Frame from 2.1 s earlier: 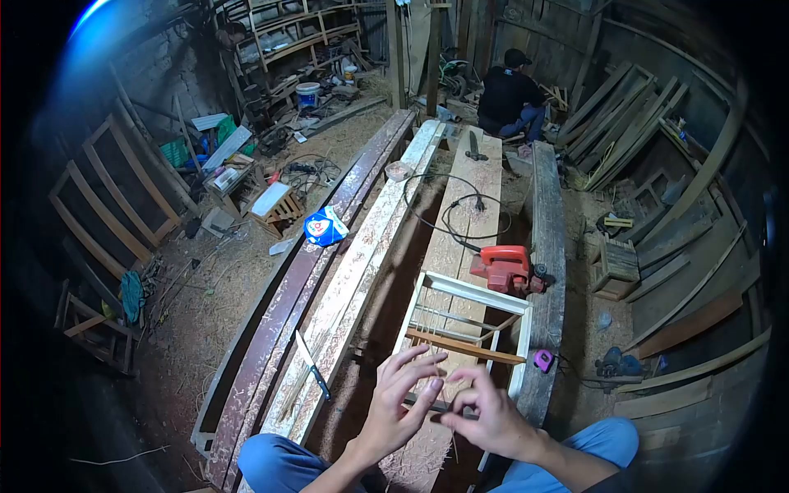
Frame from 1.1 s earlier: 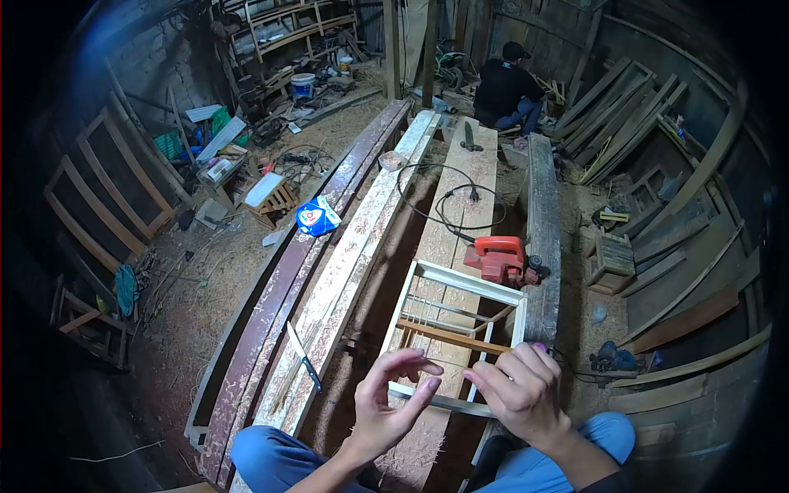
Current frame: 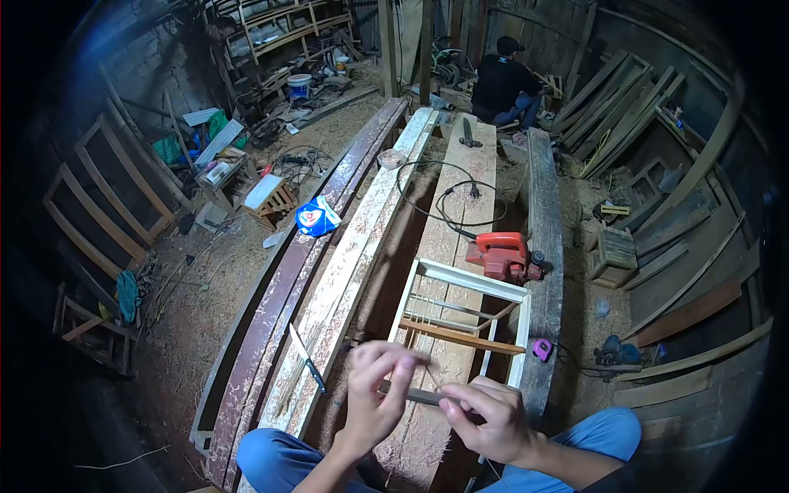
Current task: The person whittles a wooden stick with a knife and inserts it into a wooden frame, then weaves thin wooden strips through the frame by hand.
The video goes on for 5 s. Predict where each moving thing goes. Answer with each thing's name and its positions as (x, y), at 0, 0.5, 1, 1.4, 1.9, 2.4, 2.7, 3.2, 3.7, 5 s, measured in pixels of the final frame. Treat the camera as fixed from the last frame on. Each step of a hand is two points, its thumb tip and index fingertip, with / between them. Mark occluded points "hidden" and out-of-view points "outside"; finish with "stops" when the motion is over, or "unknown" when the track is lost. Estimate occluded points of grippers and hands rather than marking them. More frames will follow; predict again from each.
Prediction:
wooden cage frame with orange crossbar: (461, 338) (464, 338) (462, 338) (461, 337) (459, 344) (453, 349) stops
thin bamboo stick: (456, 413) (446, 422) (445, 430) (443, 430) (436, 412) (427, 408) (424, 406) (423, 411) (424, 414) (430, 413)
left hand: (417, 369)/(421, 352) (416, 354)/(413, 312) (424, 360)/(419, 314) (422, 360)/(419, 314) (413, 357)/(415, 329) (420, 355)/(410, 341) (417, 355)/(407, 348) (415, 357)/(418, 333) stops
right hand: (444, 403)/(441, 387) (437, 379)/(438, 363) (431, 381)/(437, 371) (432, 379)/(438, 369) (429, 355)/(438, 349) (424, 372)/(433, 365) (422, 365)/(432, 359) (425, 369)/(437, 359) stops

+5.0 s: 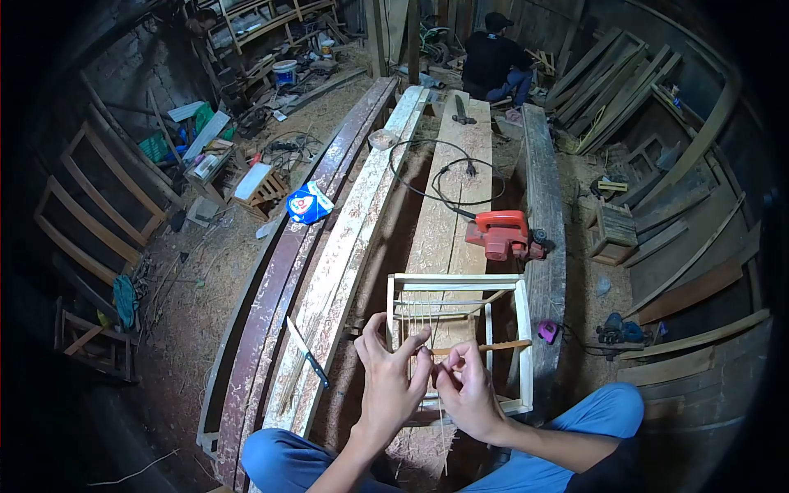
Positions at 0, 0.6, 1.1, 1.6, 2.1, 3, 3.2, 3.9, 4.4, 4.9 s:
wooden cage frame with orange crossbar: (459, 346) (462, 353) (467, 357) (470, 356) (472, 357) (471, 358) (466, 356) (471, 353) (464, 349) (461, 348)
thin bamboo stick: (440, 410) (441, 412) (448, 405) (447, 399) (450, 402) (449, 396) (445, 395) (443, 393) (438, 384) (430, 376)
left hand: (423, 353)/(423, 330) (436, 362)/(430, 336) (443, 366)/(437, 338) (429, 338)/(407, 289) (430, 342)/(419, 298) (435, 353)/(433, 308) (430, 349)/(426, 307) (448, 365)/(431, 299) (450, 377)/(427, 309) (445, 381)/(425, 319)
right hand: (437, 367)/(450, 357) (445, 372)/(448, 363) (439, 324)/(442, 329) (439, 323)/(442, 329) (440, 324)/(449, 332) (438, 319)/(440, 326) (435, 316)/(438, 324) (435, 333)/(439, 335) (431, 328)/(433, 329) (428, 324)/(431, 325)

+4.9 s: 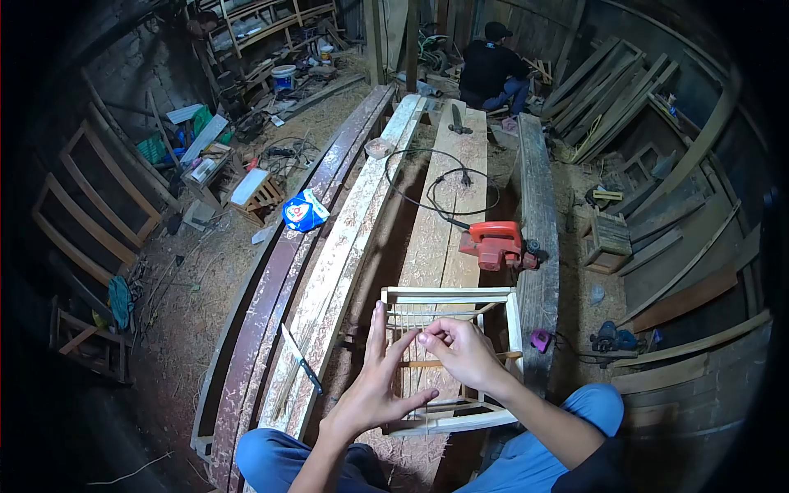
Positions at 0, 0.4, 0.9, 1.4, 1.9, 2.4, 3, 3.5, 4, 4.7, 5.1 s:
wooden cage frame with orange crossbar: (451, 359) (442, 351) (441, 349) (447, 341) (440, 344) stops
thin bamboo stick: (422, 385) (408, 381) (406, 374) (417, 378) (408, 376) (405, 380) (408, 373) (407, 371) stops
left hand: (436, 390)/(417, 330) (418, 392)/(400, 382) (419, 393)/(413, 386) (417, 385)/(414, 376) (408, 386)/(403, 379) (404, 424)/(393, 404) (388, 418)/(396, 402) (399, 416)/(399, 404) (398, 413)/(398, 400) (393, 422)/(395, 409) (398, 423)/(396, 410)
right hand: (419, 335)/(423, 336) (410, 325)/(415, 327) (410, 323)/(417, 323) (424, 397)/(432, 388) (409, 402)/(408, 402) (400, 398)/(402, 400) (400, 398)/(402, 399) (400, 397)/(400, 398) stops

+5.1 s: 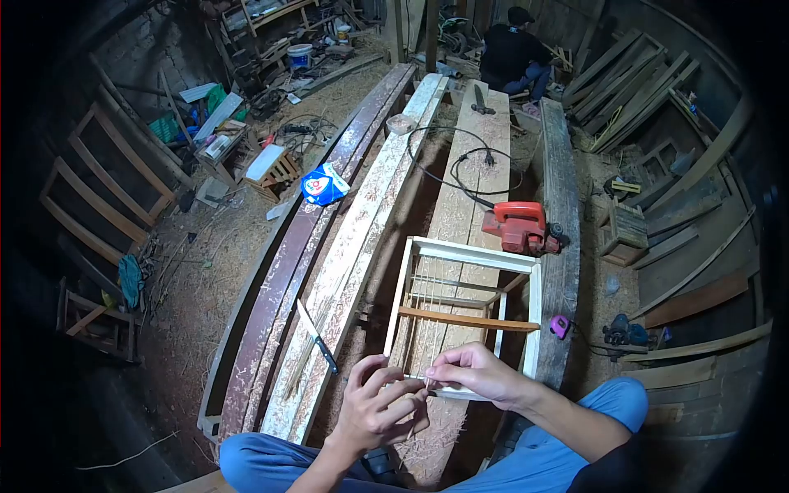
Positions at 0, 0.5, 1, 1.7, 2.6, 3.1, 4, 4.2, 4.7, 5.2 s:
left hand: (424, 406)/(425, 392) (411, 389)/(412, 382) (414, 393)/(415, 384) (413, 392)/(417, 381) (408, 390)/(405, 340) (412, 392)/(409, 345) stops
right hand: (428, 372)/(422, 380) (425, 366)/(429, 358) (429, 378)/(421, 366) (426, 374)/(418, 364) (425, 376)/(424, 366) (430, 377)/(430, 369) (429, 373)/(427, 367) (431, 380)/(432, 379) stops

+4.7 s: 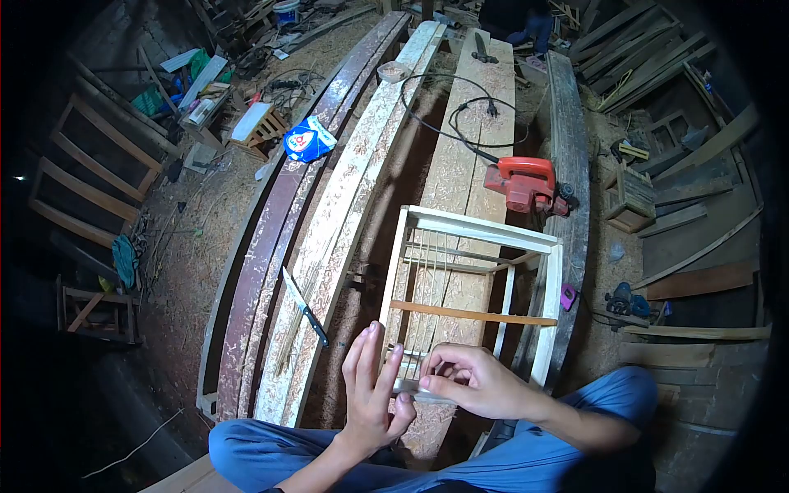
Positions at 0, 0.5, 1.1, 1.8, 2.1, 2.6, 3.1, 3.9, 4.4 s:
left hand: (404, 389)/(399, 340) (403, 389)/(398, 342) (405, 390)/(396, 341) (407, 393)/(394, 347) (405, 392)/(394, 346) (408, 391)/(396, 346) (407, 387)/(397, 339) (426, 397)/(404, 340) (428, 399)/(403, 337)
right hand: (421, 380)/(427, 378) (419, 376)/(424, 373) (419, 375)/(421, 373) (419, 375)/(425, 374) (419, 376)/(425, 374) (420, 376)/(427, 375) (419, 374)/(421, 370) (422, 364)/(429, 368) (420, 357)/(426, 364)

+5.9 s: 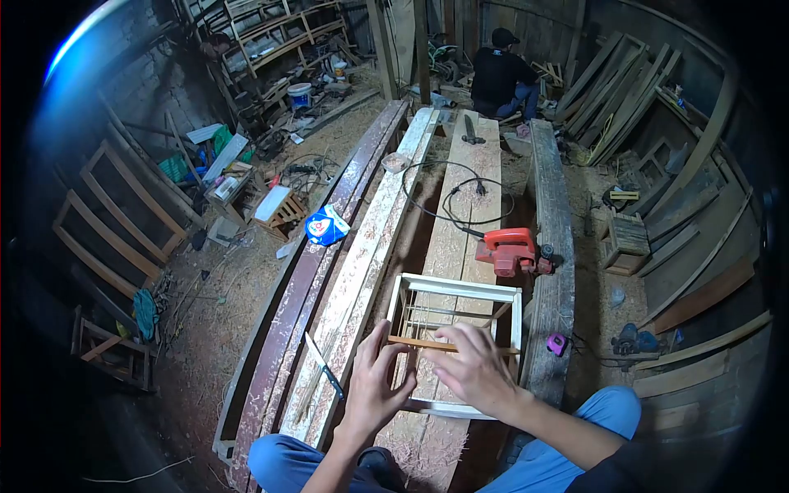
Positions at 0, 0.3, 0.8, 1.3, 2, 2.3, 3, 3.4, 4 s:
left hand: (410, 370)/(406, 348) (398, 369)/(392, 347) (392, 373)/(389, 358) (390, 368)/(384, 366) (395, 362)/(386, 354) (396, 362)/(388, 360) (397, 365)/(388, 364) (397, 373)/(393, 362) (401, 371)/(391, 362)
right hand: (442, 364)/(433, 345) (436, 366)/(419, 355) (427, 370)/(414, 361) (426, 362)/(419, 355) (431, 365)/(433, 355) (417, 366)/(425, 361) (418, 372)/(427, 370) (413, 370)/(418, 366) (426, 362)/(428, 347)

